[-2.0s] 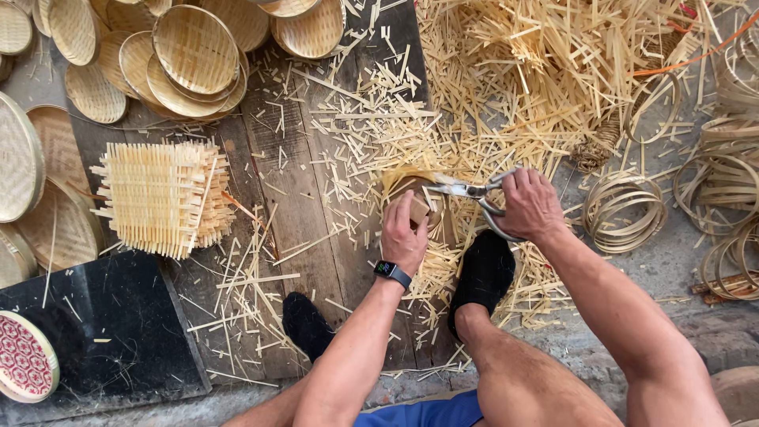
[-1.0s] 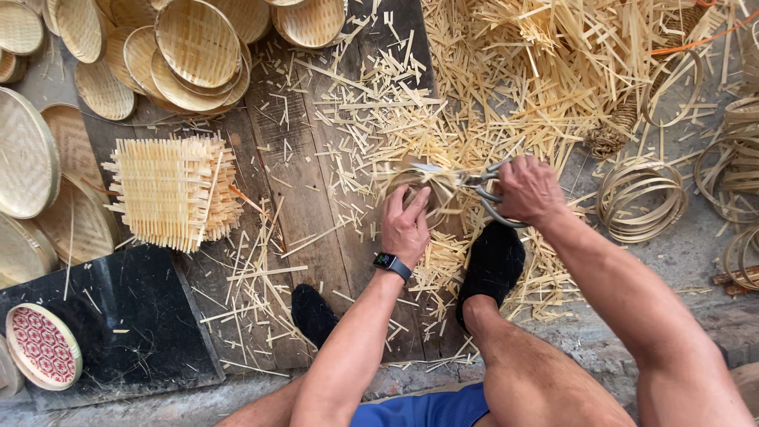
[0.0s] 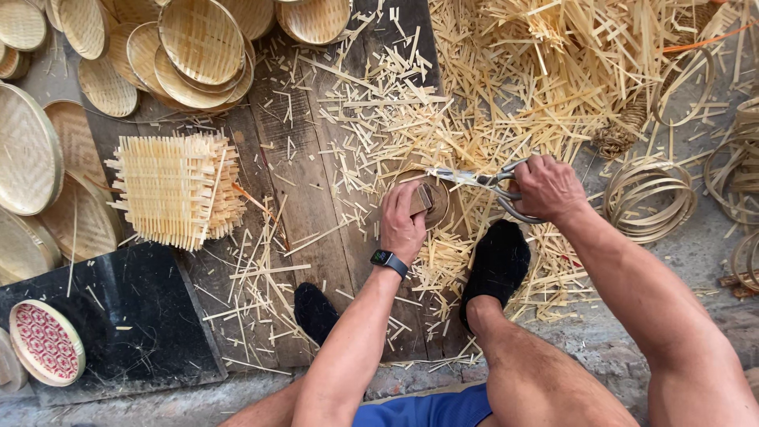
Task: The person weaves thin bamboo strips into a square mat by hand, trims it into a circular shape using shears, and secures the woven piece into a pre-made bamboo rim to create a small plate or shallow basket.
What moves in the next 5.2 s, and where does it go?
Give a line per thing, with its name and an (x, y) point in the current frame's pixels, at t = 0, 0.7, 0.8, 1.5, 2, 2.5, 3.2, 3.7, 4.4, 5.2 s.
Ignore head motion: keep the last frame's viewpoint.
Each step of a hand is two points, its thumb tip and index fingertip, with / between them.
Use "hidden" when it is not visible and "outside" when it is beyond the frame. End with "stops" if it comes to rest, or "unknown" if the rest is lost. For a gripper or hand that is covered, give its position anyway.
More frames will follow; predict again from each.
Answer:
metal shears: (486, 181) (475, 181) (481, 182) (507, 166) (540, 144) stops
round wooden template with block handle: (421, 199) (423, 201) (421, 201) (425, 204) (436, 212) (429, 201) (437, 202) (445, 198) (439, 198) (418, 192)
small round woven bamboo plate: (422, 178) (416, 181) (418, 179) (424, 181) (433, 202) (429, 206) (430, 190) (410, 197) (354, 149) (270, 75)
woven bamboo mat: (166, 190) (166, 190) (166, 190) (166, 190) (166, 190) (166, 190) (166, 190) (166, 190) (166, 190) (165, 173)
left hand: (419, 212)/(416, 182) (431, 214)/(421, 184) (422, 215)/(423, 185) (410, 223)/(431, 195) (414, 201)/(407, 191) (402, 191)/(398, 187) (408, 208)/(409, 205) (387, 174)/(398, 177) (405, 180)/(411, 199) (179, 202)/(172, 213)
right hand: (513, 188)/(529, 172) (499, 192)/(515, 172) (512, 188)/(526, 177) (529, 179)/(548, 174) (458, 198)/(459, 196) (457, 194)/(457, 201) (444, 197)/(461, 192) (455, 197)/(455, 192) (462, 196)/(451, 193) (436, 197)/(439, 206)

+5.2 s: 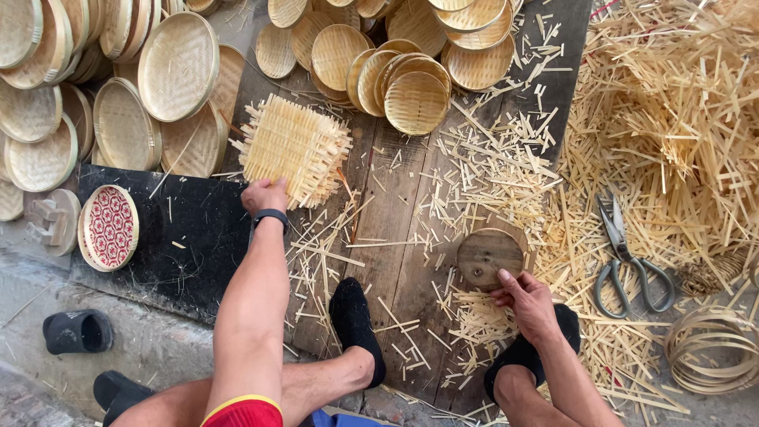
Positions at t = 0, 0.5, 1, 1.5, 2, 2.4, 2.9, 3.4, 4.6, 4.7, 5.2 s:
woven bamboo mat: (292, 149) (288, 131) (497, 270) (490, 264) (495, 280) (491, 274) stops
bamboo rim ring: hidden hidden hidden hidden hidden hidden (735, 378) (701, 341) (541, 421) (541, 412) (508, 267)
left hand: (281, 175)/(270, 181) (265, 166)/(262, 167) (446, 257)/(435, 243) (448, 258)/(442, 245) (426, 258)/(410, 238) (397, 253)/(387, 241) (456, 249)/(450, 232) (715, 408)/(724, 390) (519, 262)/(519, 343) (502, 251)/(503, 330) (437, 207)/(455, 229)
right hand: (504, 270)/(502, 279) (506, 270)/(501, 278) (517, 276)/(520, 266) (508, 270)/(518, 261) (637, 318)/(648, 318) (751, 409)/outside outside (738, 360)/(739, 360) (522, 337)/(535, 330) (516, 332)/(531, 327) (620, 263)/(564, 265)

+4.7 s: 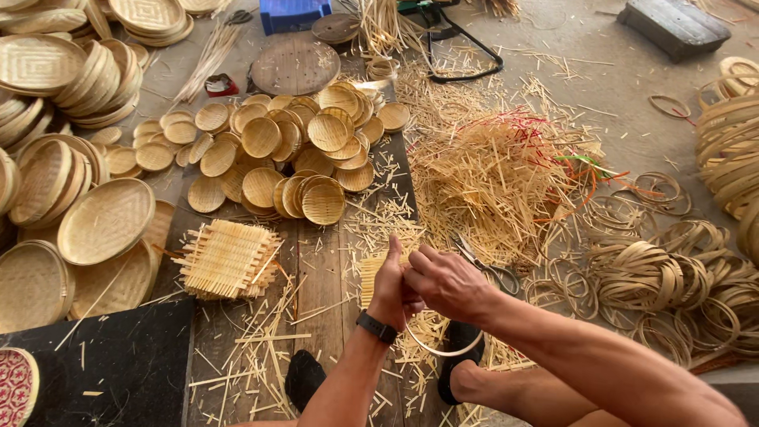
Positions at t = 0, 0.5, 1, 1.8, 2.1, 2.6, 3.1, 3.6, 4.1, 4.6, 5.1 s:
woven bamboo mat: (375, 280) (375, 280) (375, 280) (375, 280) (375, 280) (375, 280) (375, 280) (375, 280) (375, 280) (401, 281) (406, 289)
bamboo rim ring: (444, 324) (396, 250) (401, 279) (409, 276) (401, 285) (398, 297) (397, 294) (397, 297) (400, 296) stops
left hand: (389, 238)/(404, 277) (348, 230)/(362, 239) (378, 250)/(381, 265) (381, 252)/(391, 270) (376, 270)/(373, 267) (376, 292)/(371, 287) (375, 292)/(371, 288) (376, 297)/(370, 291) (379, 295)/(373, 292) (391, 278)/(389, 270) (405, 271)/(403, 273)
right hand: (414, 284)/(419, 276) (441, 226)/(422, 240) (415, 243)/(420, 262) (433, 248)/(431, 265) (424, 269)/(425, 268) (421, 290)/(422, 285) (420, 285)/(420, 283) (418, 284)/(419, 282) (421, 283)/(422, 282) (420, 285)/(422, 299) (398, 322)/(396, 337)

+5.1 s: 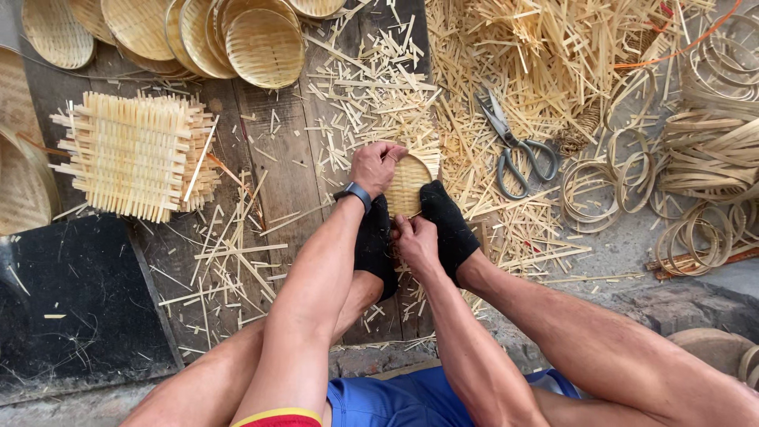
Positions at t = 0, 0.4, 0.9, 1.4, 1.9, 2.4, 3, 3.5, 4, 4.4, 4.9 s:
metal shears: (512, 144) (512, 144) (512, 144) (503, 141) (498, 172) (463, 177) (472, 175) (461, 174) (452, 169) stops
round wooden template with block handle: hidden hidden hidden (389, 185) (408, 176) (406, 178) (405, 181) (400, 180) (402, 183) stops
woven bamboo mat: (409, 181) (404, 185) (400, 180) (392, 164) (390, 154) (399, 154) (404, 152) (407, 154) stops
left hand: (407, 146)/(404, 147) (409, 146)/(404, 150) (410, 165)/(404, 139) (395, 216)/(393, 200) (402, 187)/(417, 158) (418, 185)/(402, 161) (408, 191)/(399, 161) (419, 190)/(411, 159) (414, 193)/(402, 165) (402, 200)/(419, 172) (404, 200)/(408, 171)
right hand: (396, 212)/(393, 229) (421, 160)/(425, 168) (523, 99)/(523, 128) (517, 176)/(533, 160) (488, 205)/(506, 203) (476, 198)/(492, 181) (490, 179)/(504, 172) (469, 187)/(493, 170) (473, 184)/(489, 166) (464, 183)/(487, 164) (470, 179)/(489, 167)

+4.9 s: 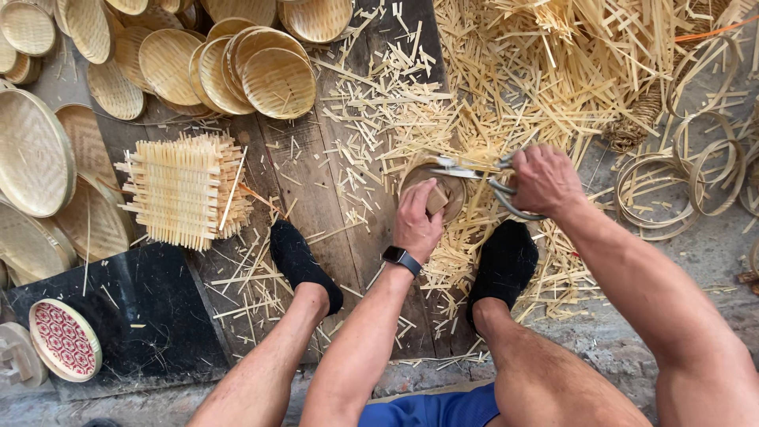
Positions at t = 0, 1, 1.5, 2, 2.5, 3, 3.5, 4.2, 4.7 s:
metal shears: (486, 174) (506, 167) (549, 142) stops
round wooden template with block handle: (434, 195) (434, 196) (438, 204) (438, 204) (428, 200) (443, 195) (471, 183) (421, 192) (422, 178)
woven bamboo mat: (429, 167) (433, 170) (437, 194) (441, 199) (431, 198) (435, 179) (419, 201) (277, 77) (277, 77)
bamboo rim ring: hidden hidden (436, 202) (441, 204) (431, 201) (435, 182) (419, 201) (277, 77) (277, 77)
woven bamboo mat: (176, 192) (176, 192) (176, 192) (176, 192) (176, 192) (176, 192) (176, 192) (176, 192) (179, 174)
left hand: (433, 211)/(434, 180) (421, 212)/(440, 185) (418, 195)/(409, 183) (419, 196)/(412, 190) (413, 210)/(420, 211) (421, 189)/(420, 181) (398, 180)/(400, 178) (408, 178)/(402, 170) (184, 203)/(177, 212)
right hand: (508, 181)/(531, 166) (527, 179)/(548, 171) (476, 190)/(477, 180) (461, 183)/(464, 185) (460, 206)/(464, 209) (436, 202)/(453, 199) (487, 192)/(474, 191) (440, 181)/(434, 181) (446, 186)/(445, 199)

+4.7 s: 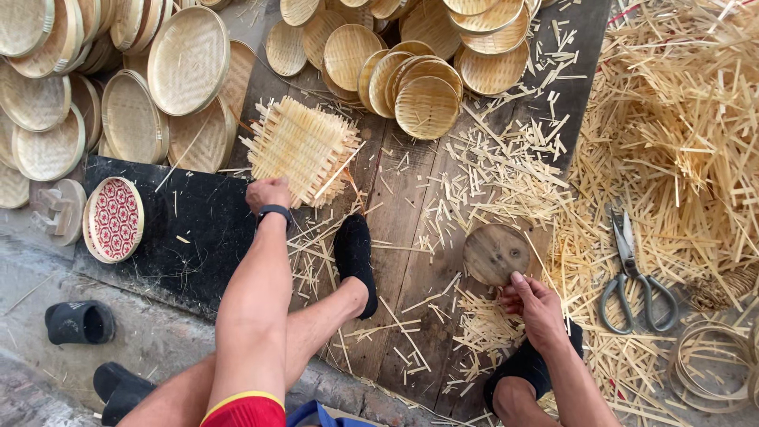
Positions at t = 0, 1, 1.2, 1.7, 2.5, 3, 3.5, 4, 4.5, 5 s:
woven bamboo mat: (298, 149) (494, 262) (484, 259) (494, 260) (485, 261) (487, 270) (495, 270) stops
woven bamboo mat: hidden hidden hidden (373, 185) (348, 192) stops
bamboo rim ring: hidden hidden hidden hidden hidden hidden outside (576, 344) (540, 392) (510, 265)
left hand: (284, 173)/(272, 176) (449, 248)/(444, 245) (438, 242)/(436, 240) (341, 207)/(337, 205) (454, 256)/(449, 240) (453, 261)/(442, 236) (427, 248)/(395, 224) (551, 282)/(565, 281) (524, 236)/(514, 310) (438, 208)/(466, 222)
right hand: (517, 274)/(507, 284) (522, 279)/(522, 283) (521, 279)/(522, 284) (527, 274)/(528, 276) (517, 274)/(517, 281) (564, 291)/(565, 291) (758, 425)/outside (657, 397)/(637, 350) (536, 336)/(530, 324) (609, 258)/(560, 258)

